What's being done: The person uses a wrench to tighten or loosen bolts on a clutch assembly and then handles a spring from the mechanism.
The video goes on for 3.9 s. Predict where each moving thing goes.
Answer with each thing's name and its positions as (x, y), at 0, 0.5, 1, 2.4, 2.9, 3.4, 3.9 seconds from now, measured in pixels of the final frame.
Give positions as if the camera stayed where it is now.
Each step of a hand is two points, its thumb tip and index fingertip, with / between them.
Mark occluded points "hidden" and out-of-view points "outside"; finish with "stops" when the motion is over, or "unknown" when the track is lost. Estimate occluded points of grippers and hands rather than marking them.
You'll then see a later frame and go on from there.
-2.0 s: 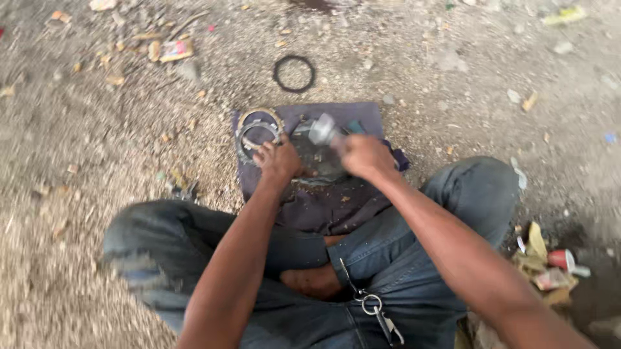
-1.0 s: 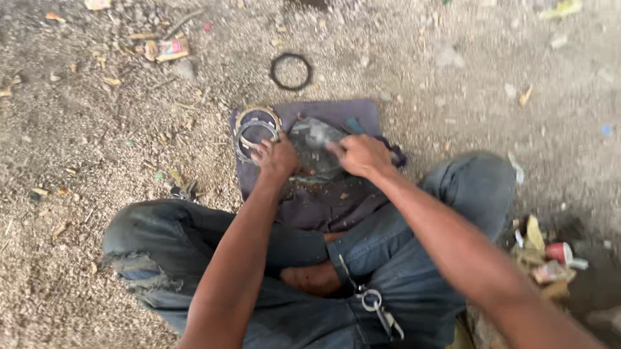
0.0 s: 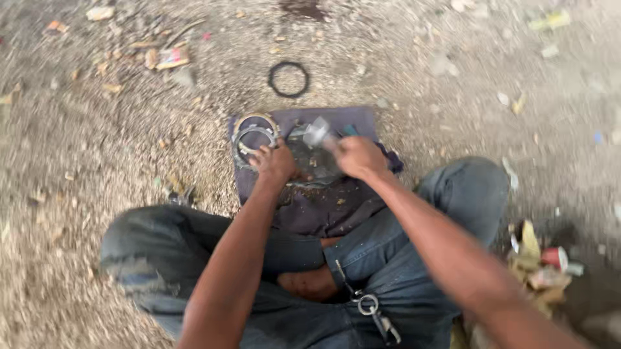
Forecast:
silver open-end wrench: (331, 142) (336, 134) (340, 130) (345, 126) (335, 154) (335, 160) (337, 153)
right hand: (330, 147)/(346, 163) (337, 138)/(345, 153) (337, 131)/(347, 154) (338, 125)/(351, 150) (319, 157)/(337, 159) (323, 160)/(343, 167) (332, 154)/(352, 161)

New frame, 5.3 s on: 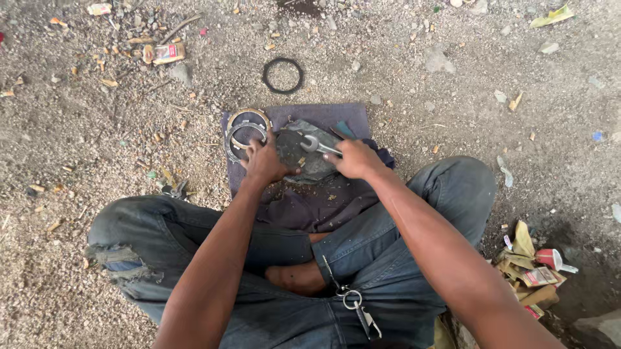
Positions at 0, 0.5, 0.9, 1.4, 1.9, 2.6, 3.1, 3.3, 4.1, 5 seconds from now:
silver open-end wrench: (329, 150) (327, 154) (333, 134) (320, 149) (335, 120) (333, 160) (347, 115) (326, 148) (343, 129) (341, 136)
right hand: (326, 158)/(337, 158) (325, 158)/(334, 159) (331, 142)/(331, 141) (320, 151)/(331, 157) (333, 122)/(337, 141) (323, 161)/(338, 165) (345, 121)/(346, 134) (329, 149)/(338, 156) (341, 152)/(338, 143) (345, 158)/(349, 159)

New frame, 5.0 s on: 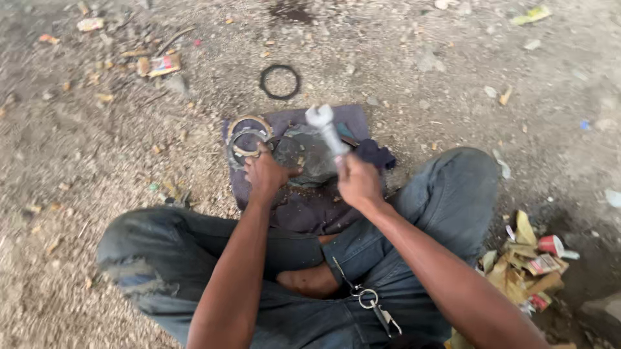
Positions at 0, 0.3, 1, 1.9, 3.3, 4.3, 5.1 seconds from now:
silver open-end wrench: (333, 141) (324, 148) (327, 136) (320, 140) (324, 150) (327, 141) (329, 135)
right hand: (339, 162)/(342, 163) (330, 163)/(338, 171) (331, 153)/(334, 162) (326, 156)/(334, 164) (333, 164)/(340, 171) (330, 156)/(333, 160) (333, 149)/(342, 162)

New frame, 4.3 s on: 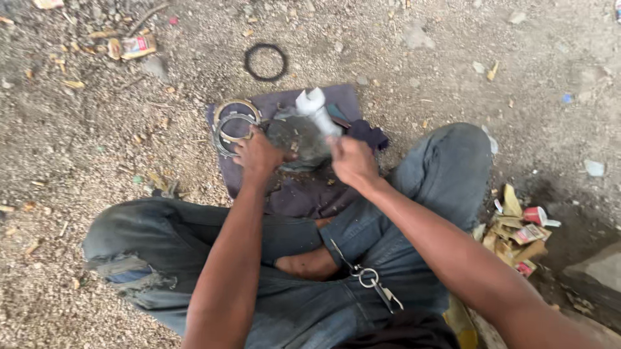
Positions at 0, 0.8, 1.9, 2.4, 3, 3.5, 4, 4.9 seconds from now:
silver open-end wrench: (326, 124) (327, 118) (322, 128) (313, 140) (317, 127) (314, 138) (318, 147) (316, 132)
right hand: (329, 139)/(332, 144) (333, 133)/(341, 146) (327, 146)/(340, 156) (323, 152)/(337, 159) (322, 141)/(336, 153) (322, 149)/(337, 157) (325, 155)/(341, 161) (325, 147)/(333, 158)

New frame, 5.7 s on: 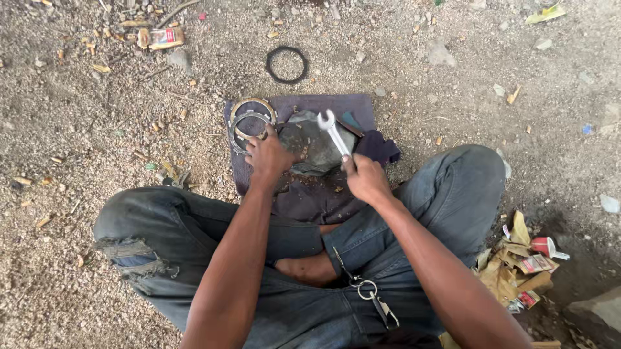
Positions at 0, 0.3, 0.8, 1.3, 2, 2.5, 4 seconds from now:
silver open-end wrench: (340, 142) (331, 147) (331, 132) (324, 152) (328, 146) (324, 159) (331, 137)
right hand: (344, 157)/(346, 164) (336, 167)/(342, 171) (339, 157)/(342, 162) (331, 168)/(337, 173) (335, 161)/(342, 171) (330, 168)/(337, 177) (336, 156)/(341, 167)

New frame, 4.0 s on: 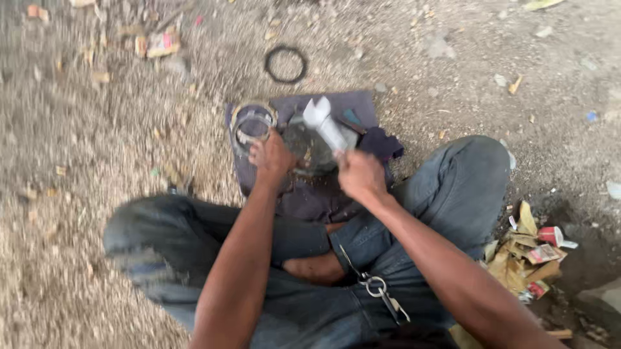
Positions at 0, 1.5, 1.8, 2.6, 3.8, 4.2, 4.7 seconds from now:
silver open-end wrench: (333, 135) (343, 111) (337, 136) (331, 121) (333, 121) (335, 120) (329, 129)
right hand: (338, 155)/(344, 165) (351, 126)/(355, 122) (353, 144)/(349, 143) (333, 127)/(345, 140) (338, 126)/(356, 147) (335, 127)/(340, 137) (333, 135)/(343, 147)

